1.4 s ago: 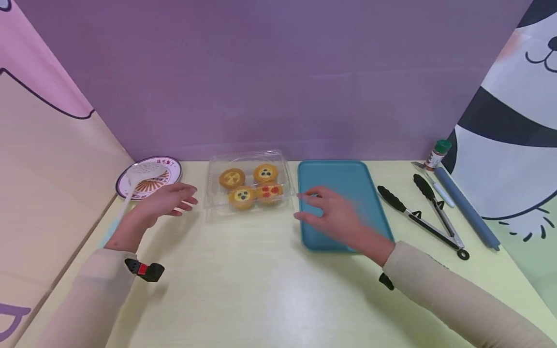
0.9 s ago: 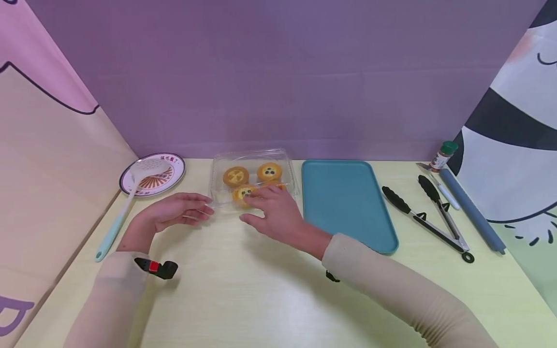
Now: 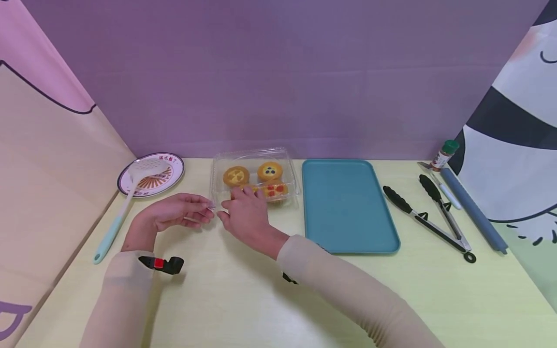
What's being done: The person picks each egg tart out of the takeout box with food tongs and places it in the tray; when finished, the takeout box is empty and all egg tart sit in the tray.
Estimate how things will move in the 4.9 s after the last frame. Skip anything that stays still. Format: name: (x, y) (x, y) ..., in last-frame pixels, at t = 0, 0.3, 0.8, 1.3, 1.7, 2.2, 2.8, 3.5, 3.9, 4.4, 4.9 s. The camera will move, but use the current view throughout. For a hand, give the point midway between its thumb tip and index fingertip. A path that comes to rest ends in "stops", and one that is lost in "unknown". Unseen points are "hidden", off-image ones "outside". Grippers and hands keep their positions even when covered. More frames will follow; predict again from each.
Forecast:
right hand: (213, 209) (215, 208) (214, 208) (214, 205) (212, 199) (211, 196) (210, 180) (211, 164) (211, 161) (210, 158) (208, 147)

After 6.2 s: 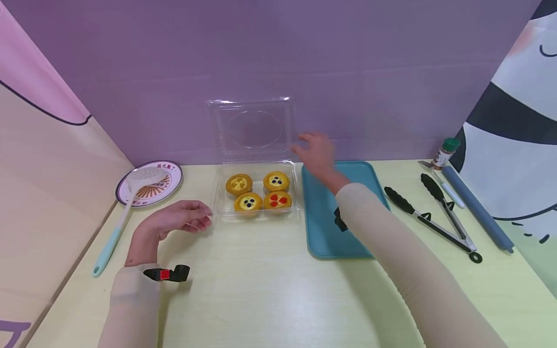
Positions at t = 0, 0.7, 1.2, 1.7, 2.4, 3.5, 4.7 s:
right hand: (284, 143) (284, 157) (284, 155) (285, 154) (317, 162) (429, 207) (423, 211)

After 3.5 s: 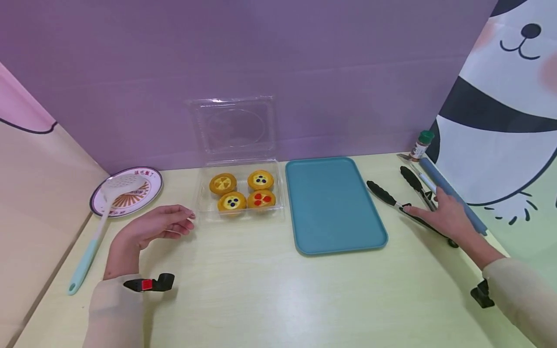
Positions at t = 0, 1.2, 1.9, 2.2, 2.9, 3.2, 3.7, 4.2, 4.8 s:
black-tipped metal food tongs: (417, 207) (415, 206) (413, 204) (412, 202) (403, 177) (391, 169) (374, 169) (362, 172) (347, 172)
right hand: (409, 198) (404, 202) (399, 206) (399, 199) (393, 171) (381, 165) (366, 164) (354, 166) (338, 167)

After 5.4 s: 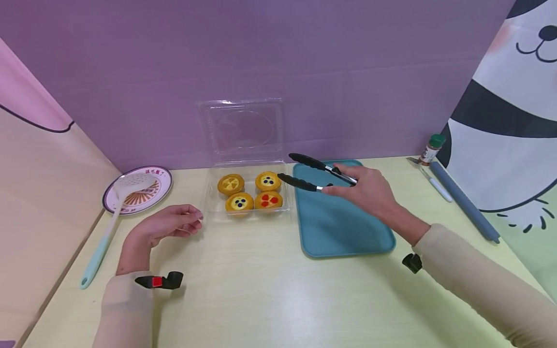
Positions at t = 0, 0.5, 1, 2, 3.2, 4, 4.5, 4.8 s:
black-tipped metal food tongs: (328, 181) (307, 186) (291, 185) (274, 184) (267, 183) (265, 186) stops
right hand: (320, 177) (296, 182) (279, 180) (258, 178) (251, 178) (247, 181) (246, 186) (247, 191)

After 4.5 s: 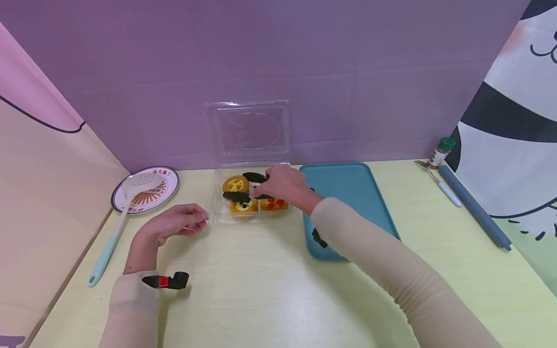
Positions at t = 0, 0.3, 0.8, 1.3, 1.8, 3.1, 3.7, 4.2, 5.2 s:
black-tipped metal food tongs: (269, 189) (268, 188) (267, 189) (267, 188) (269, 186) (321, 168) (346, 170) (355, 178) (349, 185)
egg tart with yellow fruit topping: (236, 186) (236, 185) (234, 186) (234, 185) (234, 183) (286, 158) (312, 159) (322, 168) (319, 176)
right hand: (252, 187) (252, 192) (252, 193) (249, 184) (251, 182) (312, 164) (337, 165) (344, 172) (338, 180)

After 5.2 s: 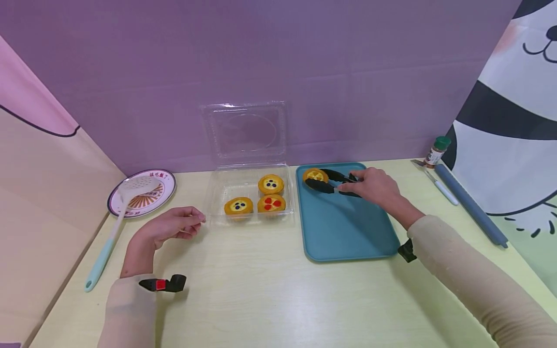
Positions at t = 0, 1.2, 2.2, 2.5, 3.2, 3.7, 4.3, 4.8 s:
black-tipped metal food tongs: (346, 185) (346, 185) (345, 181) (345, 179) (330, 175) (297, 187) (282, 194) (278, 197)
right hand: (335, 180) (335, 180) (336, 177) (336, 174) (323, 170) (287, 181) (269, 188) (263, 190)

